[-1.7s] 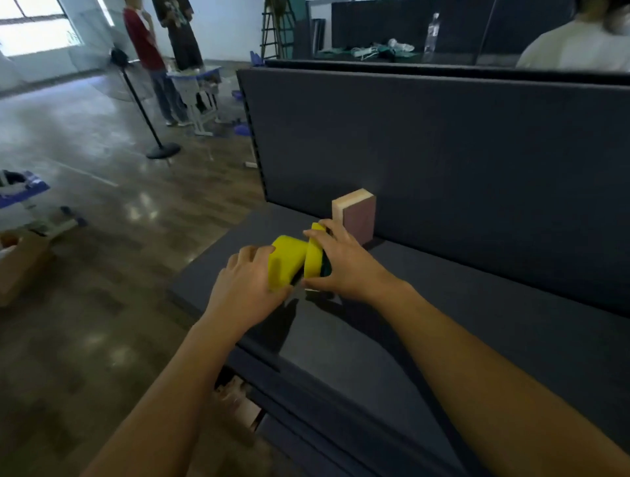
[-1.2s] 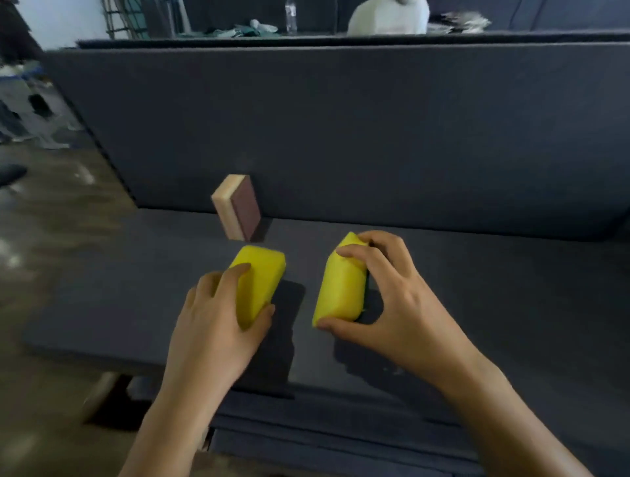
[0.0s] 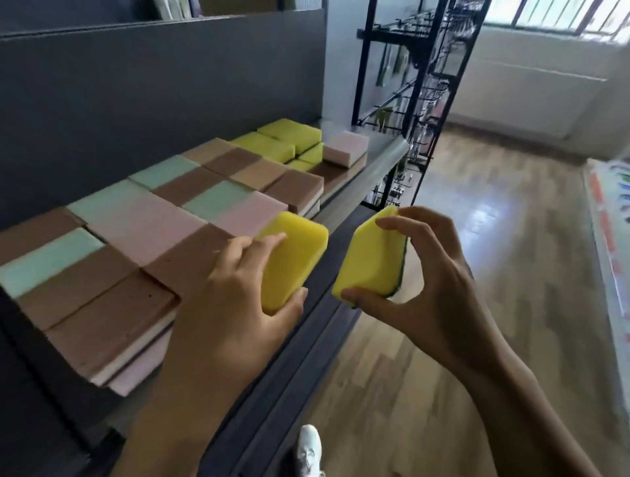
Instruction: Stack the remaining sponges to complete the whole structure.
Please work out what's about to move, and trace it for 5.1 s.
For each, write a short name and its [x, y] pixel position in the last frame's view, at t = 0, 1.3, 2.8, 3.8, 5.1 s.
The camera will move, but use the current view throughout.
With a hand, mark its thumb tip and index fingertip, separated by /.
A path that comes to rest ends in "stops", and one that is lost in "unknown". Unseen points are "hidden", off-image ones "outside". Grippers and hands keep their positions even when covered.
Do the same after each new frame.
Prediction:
yellow sponge: [291, 259] [381, 106] [369, 114] [306, 142] [294, 157]
yellow sponge: [372, 258] [398, 110] hidden [370, 137] [370, 137]
left hand: [309, 291]/[289, 229] [393, 115]/[373, 99] [373, 123]/[361, 109] [305, 160]/[287, 147] [304, 167]/[278, 169]
right hand: [346, 299]/[378, 223] [405, 107]/[405, 86] [380, 113]/[363, 99] [317, 151]/[303, 137] [311, 167]/[288, 159]

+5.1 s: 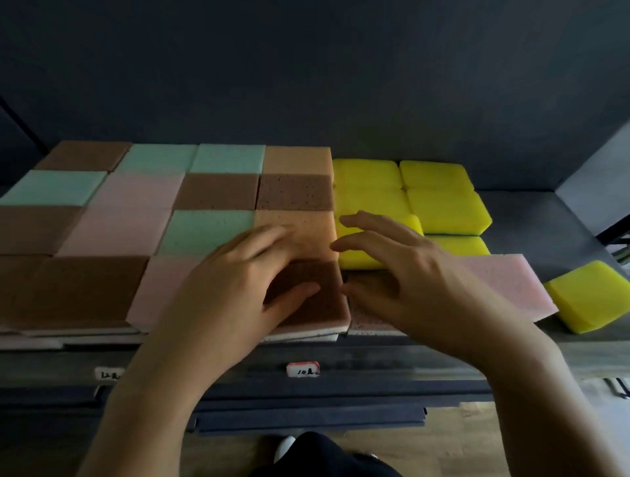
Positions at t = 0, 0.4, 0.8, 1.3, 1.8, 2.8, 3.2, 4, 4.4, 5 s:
yellow sponge: [591, 296] [591, 296] [591, 296] [591, 296] [591, 296] [595, 267] [539, 217] [480, 229] [477, 234] [468, 243]
left hand: [314, 284]/[307, 248] [268, 340]/[268, 275] [252, 338]/[267, 284] [306, 331]/[302, 277] [559, 303]/[542, 265] [586, 273]/[563, 249] [481, 252]/[460, 231] [433, 243]/[418, 226] [433, 246]/[420, 230] [436, 247]/[411, 234]
right hand: [345, 288]/[333, 246] [298, 332]/[290, 279] [301, 323]/[301, 294] [318, 318]/[319, 277] [588, 291]/[592, 262] [599, 300]/[571, 239] [544, 246]/[512, 194] [482, 235]/[452, 211] [479, 236]/[453, 215] [471, 234]/[451, 219]

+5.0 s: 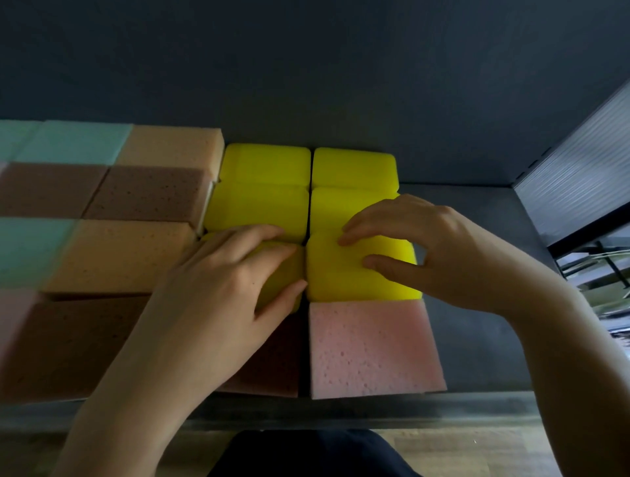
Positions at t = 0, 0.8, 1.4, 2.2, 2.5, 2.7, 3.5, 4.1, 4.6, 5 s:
left hand: [300, 283]/[290, 255] [289, 309]/[286, 267] [288, 312]/[294, 274] [282, 335]/[293, 286] [276, 393]/[278, 320] [259, 418]/[267, 334] outside outside unknown
right hand: [364, 258]/[344, 236] [336, 265]/[319, 236] [358, 271]/[342, 245] [347, 430]/[327, 278] [331, 446]/[319, 308] [335, 416]/[320, 305] outside/[133, 400] outside outside outside

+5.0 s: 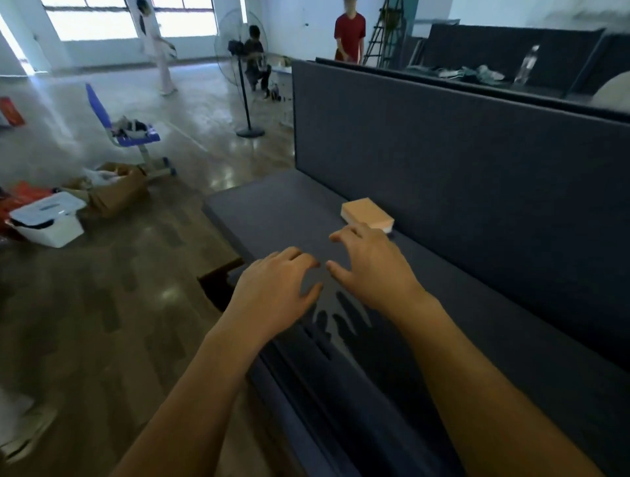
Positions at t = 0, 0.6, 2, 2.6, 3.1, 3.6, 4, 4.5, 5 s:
orange sponge block: [367, 216] [355, 210] hidden hidden hidden hidden hidden hidden hidden
left hand: [323, 281]/[319, 258] [323, 225]/[330, 214] unknown
right hand: [325, 261]/[333, 234] [351, 215]/[370, 209] unknown

